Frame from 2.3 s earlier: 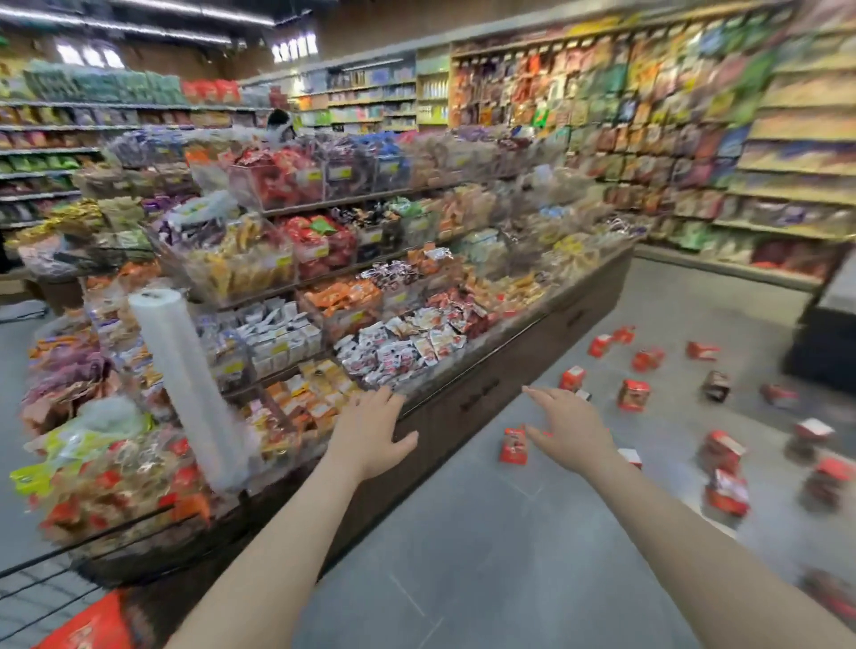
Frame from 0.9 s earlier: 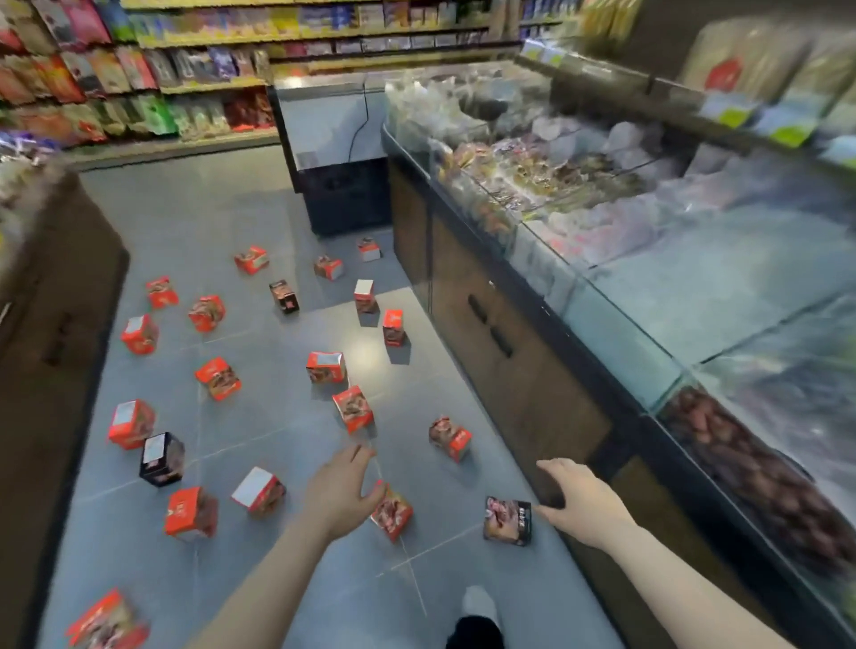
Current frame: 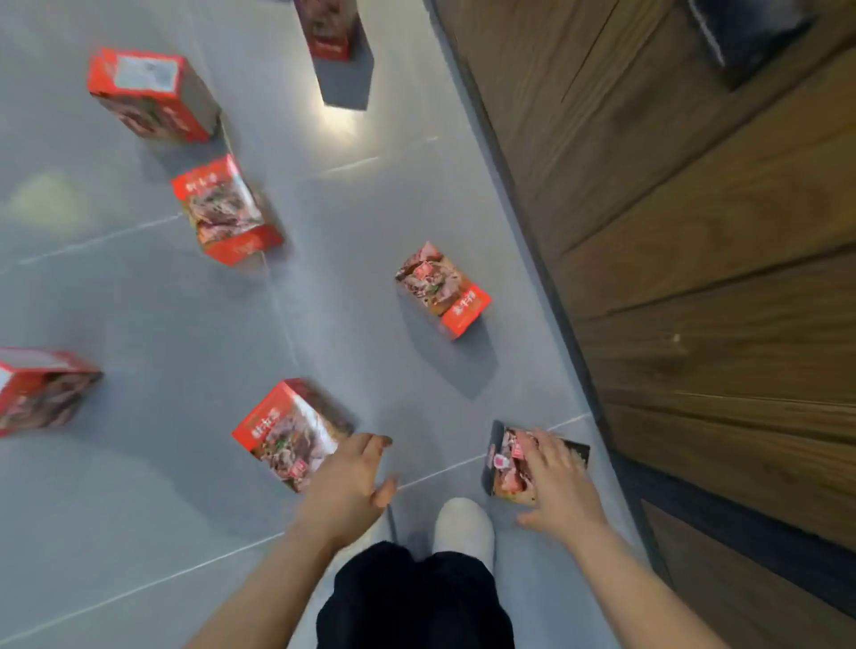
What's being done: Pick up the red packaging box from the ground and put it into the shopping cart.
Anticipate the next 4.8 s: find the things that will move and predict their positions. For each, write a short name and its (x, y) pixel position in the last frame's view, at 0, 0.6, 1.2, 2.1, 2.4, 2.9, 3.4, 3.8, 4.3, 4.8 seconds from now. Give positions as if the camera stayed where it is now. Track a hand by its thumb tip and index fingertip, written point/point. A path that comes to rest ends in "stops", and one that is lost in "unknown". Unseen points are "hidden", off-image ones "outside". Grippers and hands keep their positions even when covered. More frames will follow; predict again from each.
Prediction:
black snack box: (532, 463) (436, 446) (325, 368) outside hidden hidden hidden hidden hidden hidden
red snack box: (443, 289) (443, 289) (437, 291) (354, 270) outside hidden hidden hidden hidden hidden
left hand: (396, 482)/(390, 455) (434, 458)/(404, 413) (305, 370)/(270, 347) unknown
right hand: (511, 514)/(523, 423) (434, 497)/(458, 400) (401, 332)/(419, 257) (188, 322)/outside unknown

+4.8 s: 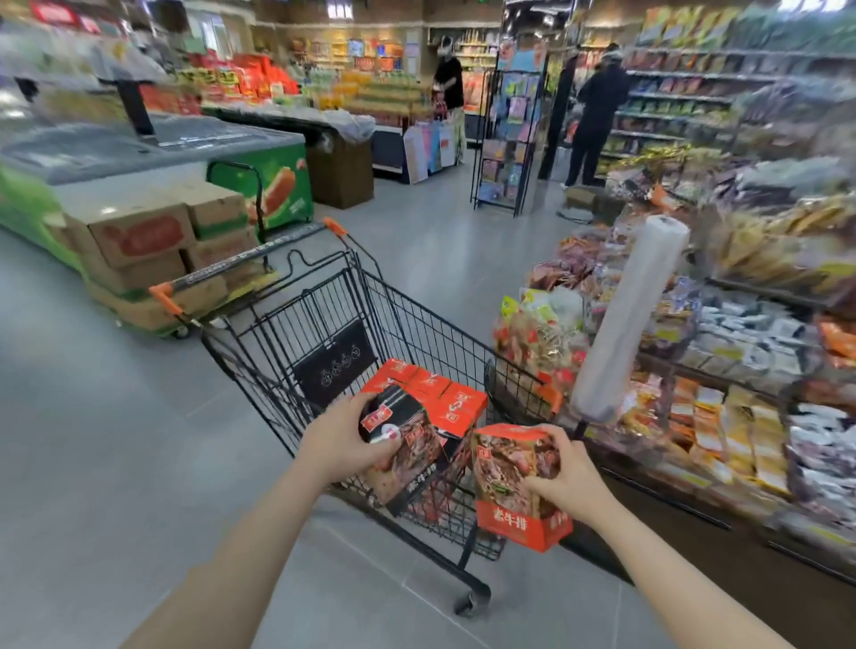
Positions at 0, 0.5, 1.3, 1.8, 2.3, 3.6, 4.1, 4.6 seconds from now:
black snack box: (399, 447) (409, 370) (436, 375) (436, 374) (448, 373) (489, 430) (483, 384) hidden
red snack box: (520, 486) (496, 410) (495, 424) (496, 412) (506, 413) (506, 413) (506, 413) hidden
left hand: (401, 435)/(378, 387) (412, 366)/(408, 341) (434, 389)/(433, 362) (434, 389)/(433, 360) (439, 392)/(450, 358) (448, 428)/(452, 408) (505, 361)/(517, 348) (710, 408)/(742, 392)
right hand: (521, 483)/(533, 426) (496, 420)/(520, 389) (496, 442)/(508, 424) (500, 425)/(506, 407) (469, 395)/(482, 367) (494, 461)/(513, 430) (538, 395)/(553, 379) (805, 546)/outside

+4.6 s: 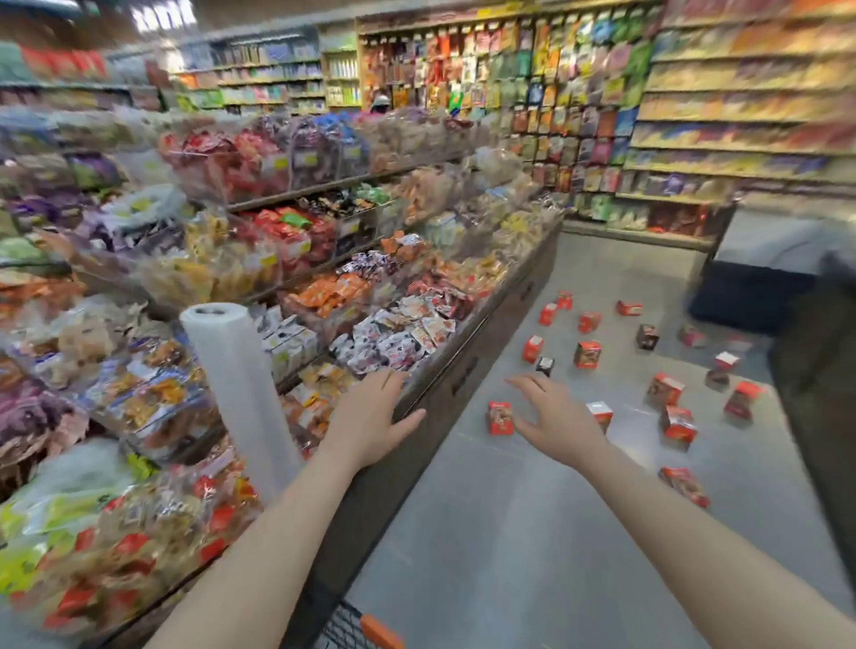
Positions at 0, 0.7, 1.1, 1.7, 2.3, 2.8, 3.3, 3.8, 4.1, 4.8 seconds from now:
red snack box: (683, 487) (683, 487) (683, 487) (683, 487) (683, 487) (677, 483) (680, 477) (675, 400) (661, 397) (584, 380)
left hand: (423, 409)/(404, 381) (763, 312)/(730, 294) (736, 298)/(726, 285) (738, 302)/(722, 303) (714, 375)/(697, 383) (656, 453)/(647, 453) (657, 449)/(646, 448) (681, 388)/(663, 379) (670, 381)/(654, 368) (584, 373)/(564, 364)
right hand: (517, 416)/(510, 382) outside (822, 305)/(828, 290) (798, 325)/(803, 317) (761, 397)/(766, 396) (679, 469)/(689, 466) (678, 465)/(686, 449) (682, 388)/(682, 371) (673, 384)/(655, 366) (600, 363)/(589, 357)

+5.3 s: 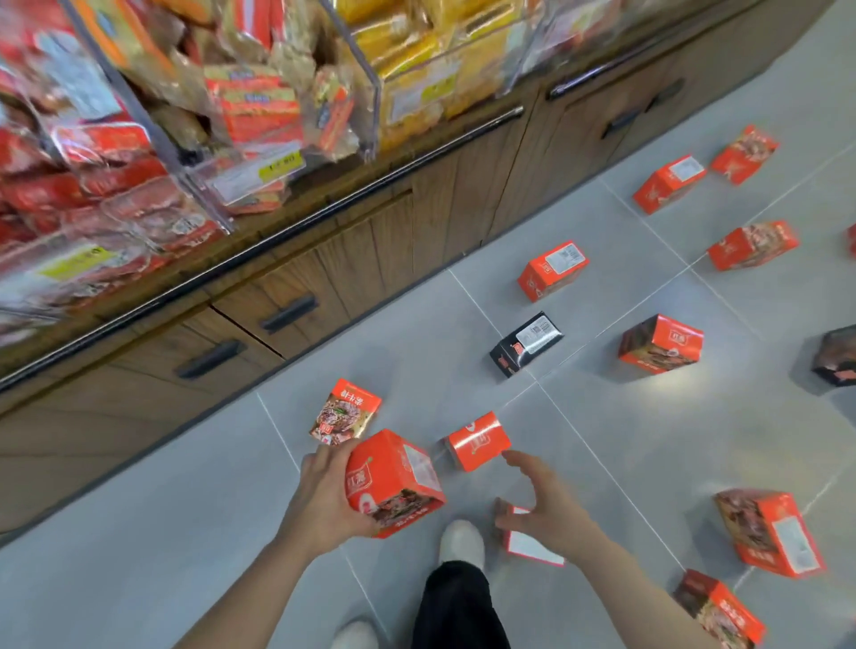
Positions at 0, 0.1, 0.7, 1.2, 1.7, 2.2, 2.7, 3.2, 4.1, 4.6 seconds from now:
red snack box: (393, 483) (387, 469) (383, 460) (345, 419) (99, 505) hidden hidden hidden hidden hidden
red snack box: (477, 442) (477, 442) (474, 452) (458, 375) (321, 323) hidden hidden hidden hidden hidden
left hand: (391, 526)/(360, 435) (403, 502)/(356, 424) (376, 479)/(366, 426) (357, 445)/(311, 378) outside unknown
right hand: (490, 520)/(501, 454) (500, 496)/(503, 434) (500, 475)/(466, 436) (467, 404)/(456, 341) (289, 372)/(218, 176) unknown

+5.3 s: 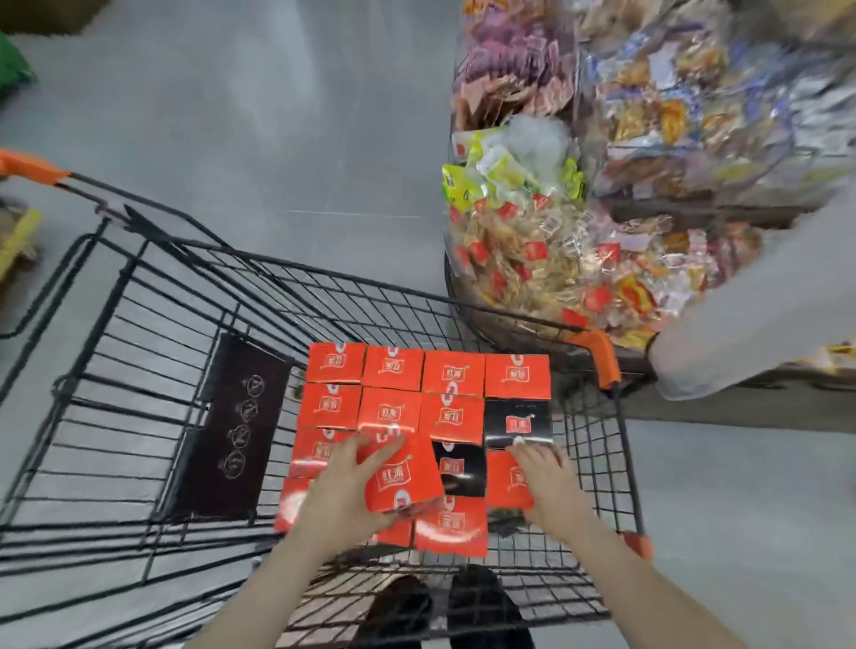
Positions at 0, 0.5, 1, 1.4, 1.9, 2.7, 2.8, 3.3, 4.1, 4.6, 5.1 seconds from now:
red snack box: (403, 475) (407, 479) (553, 520) (527, 544) (521, 534) hidden hidden hidden hidden hidden hidden
left hand: (408, 517)/(401, 431) (412, 522)/(406, 439) (522, 523)/(513, 445) (454, 526)/(461, 468) (453, 518)/(462, 461) outside outside unknown
right hand: (524, 506)/(508, 441) (484, 508)/(488, 431) (582, 569)/(576, 472) (553, 569)/(546, 502) (536, 556)/(533, 489) outside outside unknown

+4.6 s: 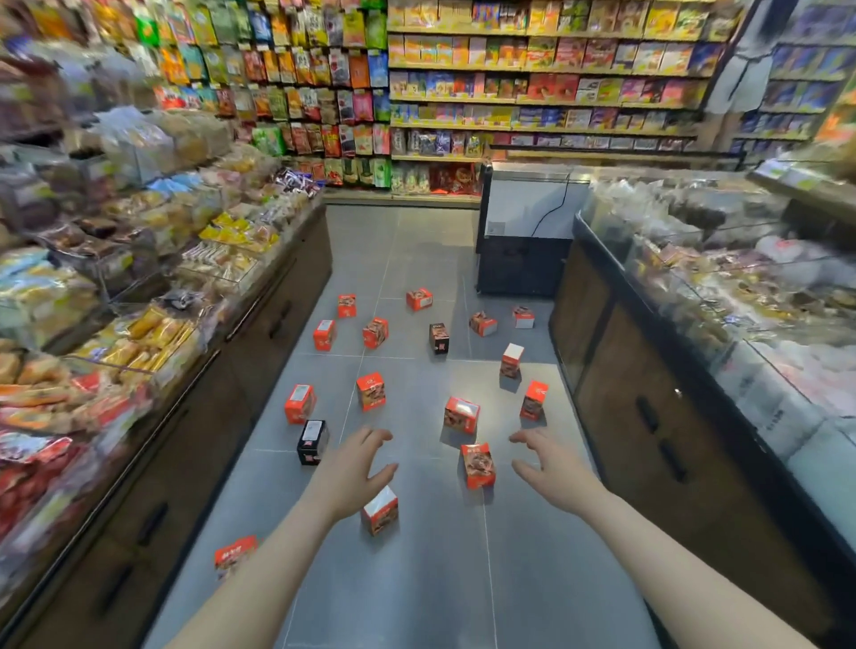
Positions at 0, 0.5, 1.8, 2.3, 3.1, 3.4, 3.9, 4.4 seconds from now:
red snack box: (380, 511) (380, 511) (374, 512) (357, 455) (274, 460) (232, 506) (219, 631) (212, 644)
red snack box: (235, 557) (235, 557) (235, 557) (235, 557) (235, 557) (235, 557) (235, 571) (233, 589)
left hand: (396, 462)/(391, 437) (398, 425)/(392, 410) (351, 517)/(343, 517) (355, 472)/(333, 454) (276, 475)/(234, 483) (240, 517)/(202, 525) (233, 621)/(196, 648) (227, 636)/outside
right hand: (513, 459)/(508, 437) (495, 408)/(489, 400) (392, 516)/(371, 502) (373, 449)/(349, 436) (286, 453)/(266, 444) (245, 489)/(220, 486) (251, 564)/(214, 574) (241, 567)/(206, 586)

